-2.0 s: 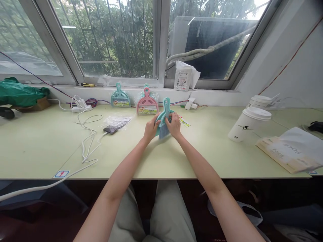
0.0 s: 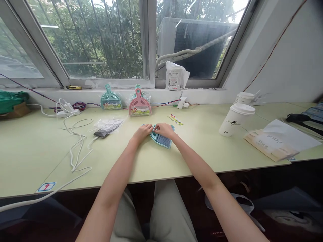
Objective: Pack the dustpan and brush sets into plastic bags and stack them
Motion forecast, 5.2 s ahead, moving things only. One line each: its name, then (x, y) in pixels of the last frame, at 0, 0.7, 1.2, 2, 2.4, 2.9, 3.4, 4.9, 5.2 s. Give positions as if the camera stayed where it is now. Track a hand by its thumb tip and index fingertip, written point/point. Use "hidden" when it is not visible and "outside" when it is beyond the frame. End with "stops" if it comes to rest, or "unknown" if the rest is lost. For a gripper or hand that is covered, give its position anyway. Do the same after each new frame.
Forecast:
teal dustpan: (161, 137) (156, 125) (138, 119) (143, 120) (146, 119) (147, 120) (149, 120) (159, 121) (159, 121)
teal brush with blue bristles: (161, 136) (157, 125) (139, 119) (144, 119) (145, 118) (146, 118) (148, 118) (158, 120) (158, 119)
yellow-green paper label: (176, 120) (176, 120) (164, 127) (157, 117) (155, 122) (154, 123) (154, 123) (161, 121) (156, 113)
clear plastic bag: (110, 125) (110, 125) (110, 125) (110, 125) (110, 125) (110, 125) (110, 125) (141, 128) (136, 127)
left hand: (148, 131)/(151, 131) (156, 125)/(152, 118) (132, 118)/(133, 116) (142, 120)/(141, 117) (146, 124)/(143, 118) (146, 124)/(144, 119) (145, 125)/(145, 119) (139, 123)/(139, 122) (113, 116)/(116, 114)
right hand: (154, 131)/(155, 130) (164, 116)/(162, 117) (169, 124)/(165, 124) (156, 119)/(157, 113) (148, 126)/(151, 118) (147, 126)/(150, 120) unknown

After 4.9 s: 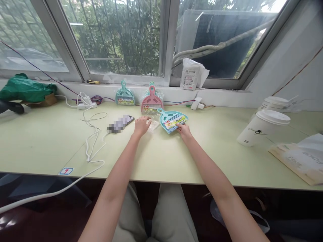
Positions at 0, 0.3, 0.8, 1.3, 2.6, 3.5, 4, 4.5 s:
teal dustpan: (171, 121) (171, 120) (170, 121) (170, 121) (169, 121) (169, 121) (169, 120) (165, 126)
teal brush with blue bristles: (170, 120) (170, 118) (169, 119) (169, 119) (168, 119) (168, 119) (168, 118) (164, 125)
clear plastic bag: (152, 126) (147, 124) (147, 124) (147, 124) (147, 124) (147, 124) (146, 124) (144, 122)
left hand: (151, 120)/(151, 119) (127, 112)/(129, 110) (120, 116)/(124, 114) (121, 117)/(123, 113) (114, 123)/(116, 117) (120, 122)/(120, 118) (156, 127)/(154, 128) (143, 124)/(143, 125)

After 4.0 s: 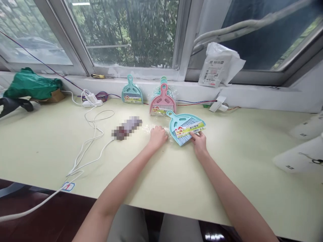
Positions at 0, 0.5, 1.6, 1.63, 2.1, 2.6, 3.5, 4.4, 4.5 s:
teal dustpan: (184, 128) (178, 136) (179, 130) (179, 130) (183, 128) stops
teal brush with blue bristles: (183, 125) (177, 134) (178, 127) (178, 127) (182, 125) stops
yellow-green paper label: (190, 129) (185, 136) (185, 134) (185, 134) (187, 135) (186, 133) (186, 135) (188, 135) (189, 135)
clear plastic bag: (155, 130) (152, 128) (159, 115) (159, 114) (172, 115) (171, 116) (168, 119) stops
left hand: (166, 135)/(164, 135) (151, 130)/(152, 130) (160, 123)/(154, 116) (162, 123)/(160, 118) (177, 135)/(178, 127) unknown
right hand: (190, 131)/(193, 129) (188, 139)/(189, 134) stops

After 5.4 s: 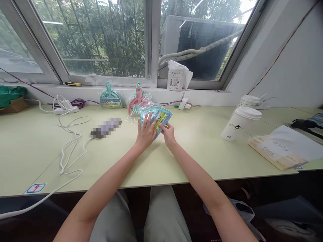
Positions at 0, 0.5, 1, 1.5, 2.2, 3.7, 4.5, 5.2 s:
teal dustpan: (155, 119) (148, 121) (158, 117) (159, 116) (153, 117) (162, 117) (99, 96) (107, 97)
teal brush with blue bristles: (154, 117) (147, 120) (157, 115) (158, 114) (152, 115) (162, 115) (99, 94) (107, 96)
yellow-green paper label: (160, 120) (157, 119) (161, 121) (162, 122) (154, 122) (160, 123) (102, 105) (109, 105)
clear plastic bag: (142, 112) (141, 116) (145, 110) (154, 113) (153, 119) (162, 119) (99, 97) (107, 99)
left hand: (156, 129)/(158, 120) (153, 128)/(159, 122) (148, 119)/(138, 114) (154, 124)/(154, 122) (150, 126)/(147, 122) (155, 135)/(149, 116) (94, 108)/(94, 108) (103, 107)/(97, 103)
right hand: (159, 124)/(160, 122) (153, 126)/(155, 124) (161, 122)/(163, 121) (163, 123)/(165, 122) (160, 127)/(159, 127) (167, 123)/(173, 121) (119, 107)/(115, 97) (121, 105)/(121, 97)

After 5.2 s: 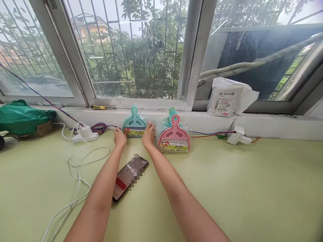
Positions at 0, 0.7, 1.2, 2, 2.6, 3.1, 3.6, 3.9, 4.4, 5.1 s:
pink dustpan: (174, 137) (173, 137) (196, 163) (145, 152) (138, 155) (146, 154) (153, 153) (159, 154) (170, 157) (199, 177)
pink brush with white bristles: (174, 136) (173, 136) (196, 160) (143, 149) (137, 153) (145, 152) (152, 151) (157, 152) (168, 155) (198, 174)
yellow-green paper label: (174, 147) (173, 146) (200, 182) (153, 164) (144, 165) (152, 165) (159, 165) (164, 167) (177, 173) (224, 217)
clear plastic bag: (175, 136) (175, 137) (198, 165) (148, 157) (140, 159) (148, 158) (155, 157) (161, 159) (172, 163) (205, 190)
bagged teal dustpan and brush set: hidden hidden (177, 150) (176, 186) (173, 153) (175, 129) stops
left hand: (126, 133)/(120, 127) (148, 145)/(149, 140) (189, 177)/(186, 168) (138, 166)/(142, 159) (132, 169)/(133, 161) unknown
right hand: (149, 131)/(150, 121) (188, 144)/(191, 143) (218, 170)/(218, 168) (199, 183)/(202, 178) (188, 162)/(190, 156) (187, 142)/(190, 136) (176, 153)/(178, 154) (173, 164)/(171, 161) (182, 168)/(179, 166) (230, 232)/(217, 202)

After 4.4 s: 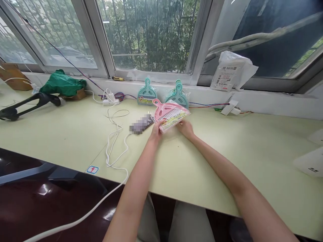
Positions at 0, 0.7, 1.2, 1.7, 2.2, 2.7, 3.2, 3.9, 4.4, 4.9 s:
pink dustpan: (170, 114) (186, 122) (189, 123) (199, 131) (203, 130) (208, 129) (195, 130) (190, 131) (194, 133) (190, 130)
pink brush with white bristles: (169, 113) (186, 120) (188, 122) (198, 130) (201, 129) (207, 128) (194, 128) (190, 131) (191, 132) (193, 130)
yellow-green paper label: (173, 120) (191, 132) (196, 132) (209, 133) (212, 131) (216, 130) (205, 134) (256, 138) stops
clear plastic bag: (171, 116) (189, 126) (191, 126) (190, 128) (176, 124) (145, 124) stops
left hand: (164, 120)/(167, 118) (179, 122)/(183, 122) (183, 124)/(185, 124) (190, 128)/(193, 133) (164, 116)/(166, 118) (138, 114)/(120, 112) (186, 128)/(184, 127) (181, 122)/(183, 124) (189, 123)/(190, 120) (190, 126)/(191, 117)
right hand: (178, 122)/(176, 122) (195, 142)/(193, 132) (199, 134)/(196, 136) (207, 134)/(212, 130) (213, 134)/(213, 128) (217, 134)/(219, 130) (204, 135)/(204, 135) (220, 133)/(215, 131) (194, 125)/(196, 126) (199, 123)/(200, 125)

